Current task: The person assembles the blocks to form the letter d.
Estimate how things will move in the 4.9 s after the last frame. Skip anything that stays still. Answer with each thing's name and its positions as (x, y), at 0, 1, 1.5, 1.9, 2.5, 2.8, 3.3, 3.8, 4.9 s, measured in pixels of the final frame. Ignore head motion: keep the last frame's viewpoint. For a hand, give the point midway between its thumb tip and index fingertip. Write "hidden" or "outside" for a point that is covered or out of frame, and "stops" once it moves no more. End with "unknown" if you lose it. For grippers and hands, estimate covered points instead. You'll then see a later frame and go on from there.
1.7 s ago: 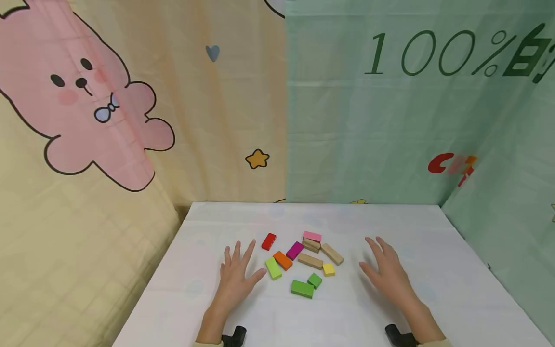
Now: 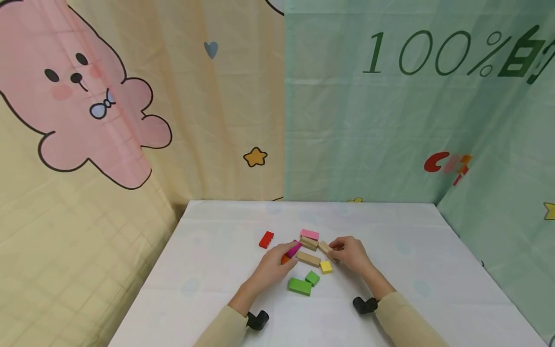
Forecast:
light wooden block: (328, 251) (328, 251) (335, 249) (339, 255) (346, 265) (346, 268) stops
left hand: (296, 252) (319, 247) (328, 249) (338, 257) (343, 265) (342, 267) stops
right hand: (328, 252) (328, 250) (333, 247) (337, 251) (344, 260) (344, 262) (345, 263) (343, 265) (345, 271)

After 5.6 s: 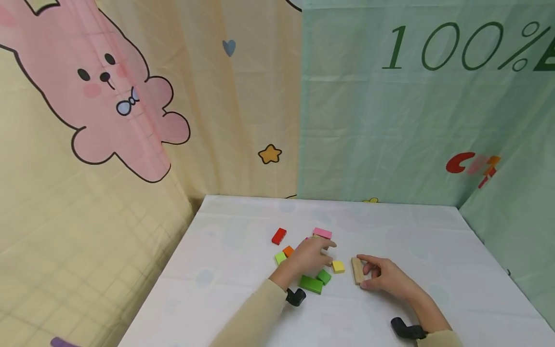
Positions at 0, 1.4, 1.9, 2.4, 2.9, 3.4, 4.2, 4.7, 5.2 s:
light wooden block: hidden (322, 260) (321, 260) (320, 250) (329, 247) (335, 245) (340, 242) (345, 240) (351, 243)
left hand: (334, 256) (321, 260) (319, 259) (322, 248) (330, 246) (336, 244) (340, 237) (344, 236) (349, 240)

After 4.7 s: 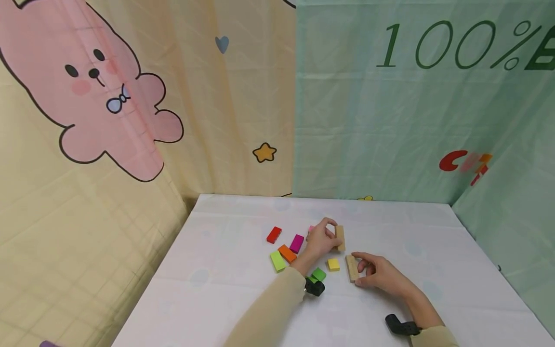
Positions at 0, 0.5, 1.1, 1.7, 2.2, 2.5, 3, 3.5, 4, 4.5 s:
left hand: (338, 234) (344, 238) (345, 244) (346, 244) (346, 245) (344, 244) (344, 243) (324, 236) (320, 238) (316, 239)

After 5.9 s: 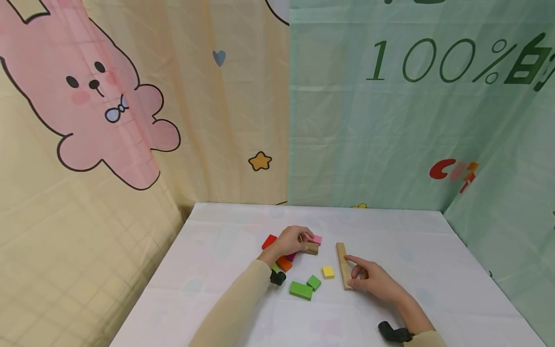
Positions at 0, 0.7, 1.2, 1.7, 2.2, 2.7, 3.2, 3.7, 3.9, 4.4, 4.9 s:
wooden block with dark markings: (310, 248) (310, 240) (313, 236) (316, 233) (321, 230) (326, 229) (333, 228) (338, 232) (338, 233) (337, 235) (340, 237)
left hand: (309, 245) (311, 238) (314, 234) (317, 232) (321, 230) (325, 228) (332, 227) (337, 230) (337, 231) (336, 236) (338, 238)

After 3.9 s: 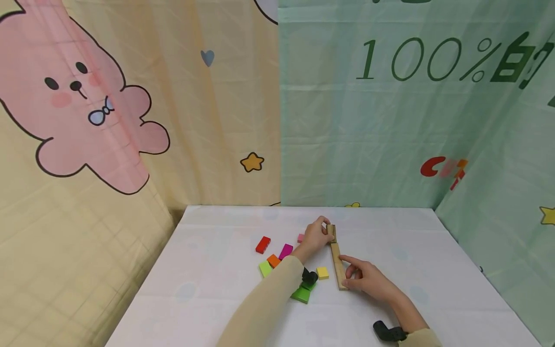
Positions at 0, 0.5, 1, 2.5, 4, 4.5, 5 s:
left hand: (331, 231) (330, 236) (331, 238) (329, 243) (316, 228) (311, 232) (303, 237)

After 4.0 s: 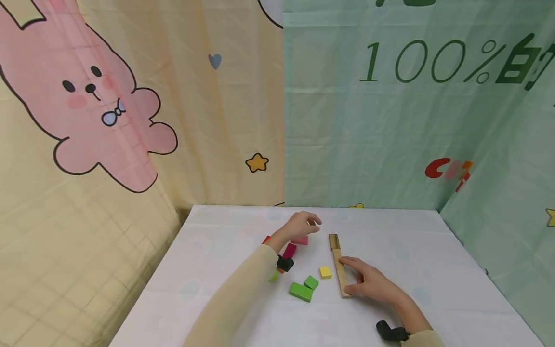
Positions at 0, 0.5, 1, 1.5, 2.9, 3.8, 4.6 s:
left hand: (319, 228) (314, 231) (306, 237) (298, 246) (290, 253) (293, 253) (299, 247)

